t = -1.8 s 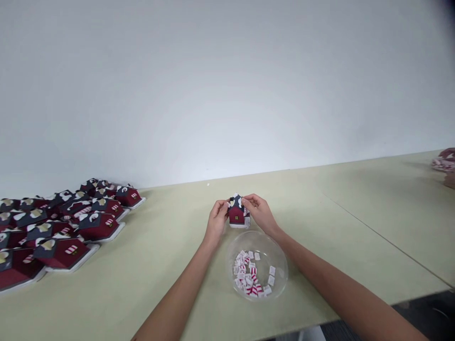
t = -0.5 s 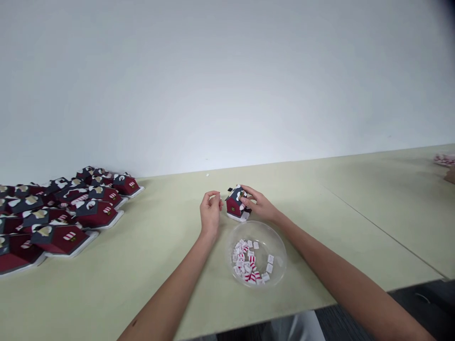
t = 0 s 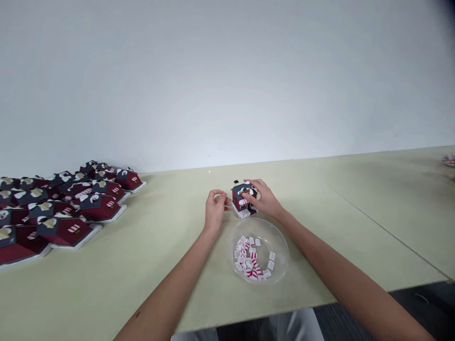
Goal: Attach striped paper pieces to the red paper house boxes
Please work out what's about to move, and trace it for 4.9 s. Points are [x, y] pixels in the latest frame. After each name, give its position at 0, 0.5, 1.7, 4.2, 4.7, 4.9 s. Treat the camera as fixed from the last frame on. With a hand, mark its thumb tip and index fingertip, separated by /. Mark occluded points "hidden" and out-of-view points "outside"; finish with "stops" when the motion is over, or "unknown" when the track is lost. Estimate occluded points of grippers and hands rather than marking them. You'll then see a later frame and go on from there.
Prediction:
red and white striped paper piece: [217, 196] [225, 194] [233, 194] [245, 204] stops
left hand: [227, 193]/[224, 194] [230, 194]/[227, 194] [234, 195]/[236, 192] [247, 205]/[243, 194] [248, 208]/[240, 187] [248, 207]/[238, 184]
right hand: [244, 194]/[243, 182] [245, 191]/[245, 185] [246, 188]/[244, 186] [256, 183]/[249, 185] [249, 185]/[245, 190] [245, 189]/[241, 188]

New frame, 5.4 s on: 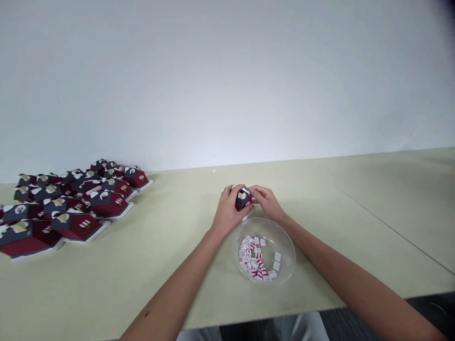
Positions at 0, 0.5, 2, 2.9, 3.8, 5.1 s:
red and white striped paper piece: [248, 204] [246, 206] [239, 199] [239, 199] [240, 199] [247, 207]
left hand: [250, 206]/[246, 187] [249, 209]/[249, 188] [240, 201]/[240, 198] [239, 201]/[239, 198] [241, 201]/[241, 198] [249, 210]/[245, 192]
right hand: [250, 190]/[245, 194] [250, 191]/[245, 184] [252, 193]/[250, 185] [252, 193]/[250, 186] [252, 193]/[249, 185] [255, 188]/[244, 186]

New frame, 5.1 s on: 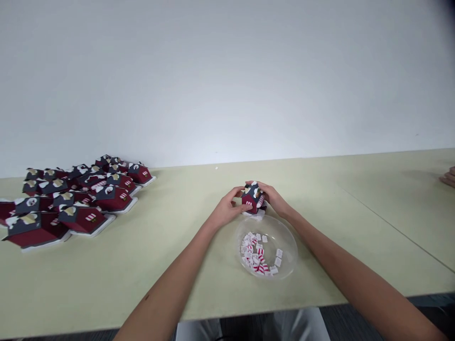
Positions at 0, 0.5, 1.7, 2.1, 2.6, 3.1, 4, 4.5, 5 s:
red paper house with dark roof: [253, 200] [251, 198] [250, 199] [231, 192] [234, 193] [229, 192] [199, 186] [162, 177] [155, 175]
red and white striped paper piece: [249, 204] [251, 204] [254, 203] [235, 193] [239, 193] [234, 192] hidden hidden hidden
left hand: [251, 207]/[247, 189] [255, 207]/[246, 182] [258, 208]/[255, 186] [238, 193]/[231, 177] [241, 194]/[233, 178] [236, 194]/[229, 177] [204, 186]/[198, 174] [170, 176]/[158, 167] [163, 172]/[151, 164]
right hand: [257, 185]/[246, 183] [256, 184]/[248, 186] [255, 186]/[248, 190] [263, 179]/[262, 188] [258, 183]/[261, 194] [257, 184]/[259, 195] [256, 187]/[252, 191] [252, 192]/[250, 190] [251, 192]/[250, 193]

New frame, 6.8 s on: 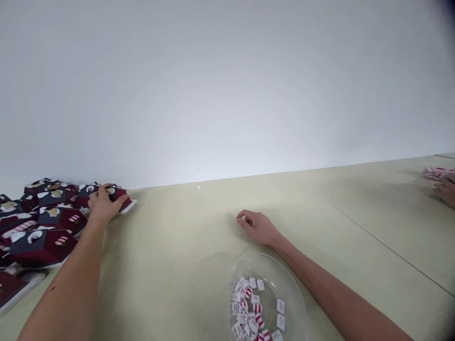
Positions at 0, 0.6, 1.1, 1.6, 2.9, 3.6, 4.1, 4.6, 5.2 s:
left hand: [129, 193]/[111, 186] [130, 194]/[112, 186] [132, 197]/[113, 186] [131, 197]/[113, 187] [234, 174]/[232, 174] unknown
right hand: [241, 220]/[238, 222] [241, 221]/[239, 223] [240, 220]/[239, 223] [240, 220]/[240, 225] [285, 184]/[270, 191] [279, 191]/[269, 203] [317, 189]/[301, 192] unknown

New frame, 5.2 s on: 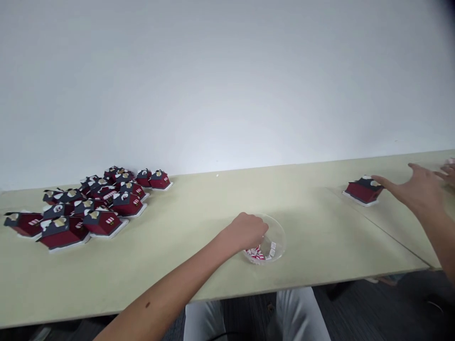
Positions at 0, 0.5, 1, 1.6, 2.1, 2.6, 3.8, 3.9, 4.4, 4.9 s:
red paper house with dark roof: [364, 190] [359, 190] [298, 184] [245, 192] [244, 194] [243, 197] [251, 199] stops
red and white striped paper piece: hidden hidden hidden hidden hidden [222, 192] [233, 194] [234, 193] [243, 192] [244, 191]
left hand: [259, 238]/[259, 238] [257, 237]/[259, 237] [266, 208]/[272, 207] [233, 186]/[232, 190] [231, 186]/[232, 189] [229, 188]/[228, 190] [241, 191]/[239, 192] [240, 190]/[239, 191] [244, 192]/[244, 191] [244, 193]/[247, 191]
right hand: [371, 178]/[402, 163] [361, 186]/[375, 182] [294, 179]/[301, 174] [249, 189]/[251, 184] [255, 184]/[254, 178] [247, 190]/[247, 188] [249, 191]/[250, 186] [250, 190]/[251, 186] [255, 185]/[255, 184] [255, 185]/[255, 184]

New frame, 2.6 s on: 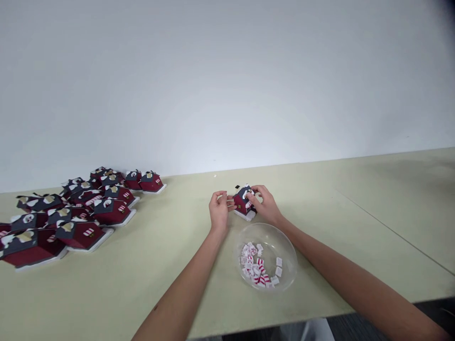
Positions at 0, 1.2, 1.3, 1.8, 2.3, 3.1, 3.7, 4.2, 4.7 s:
red paper house with dark roof: [244, 203] [253, 205] [254, 204] [255, 202] [256, 202] [254, 201] [252, 200] [251, 204] [211, 199]
red and white striped paper piece: [220, 197] [232, 199] [233, 198] [244, 197] [245, 197] [245, 197] [252, 203] [256, 208] hidden
left hand: [229, 193]/[227, 194] [242, 196]/[240, 197] [241, 195]/[240, 196] [245, 197]/[246, 196] [246, 198]/[249, 196] [247, 198]/[243, 187] [253, 205]/[244, 201] [258, 211]/[255, 191] [215, 200]/[210, 186]
right hand: [249, 195]/[249, 192] [251, 196]/[252, 189] [252, 195]/[254, 190] [258, 189]/[258, 188] [258, 190]/[258, 188] [257, 191]/[258, 188] [257, 191]/[253, 188] [256, 194]/[248, 193] [260, 191]/[258, 190]

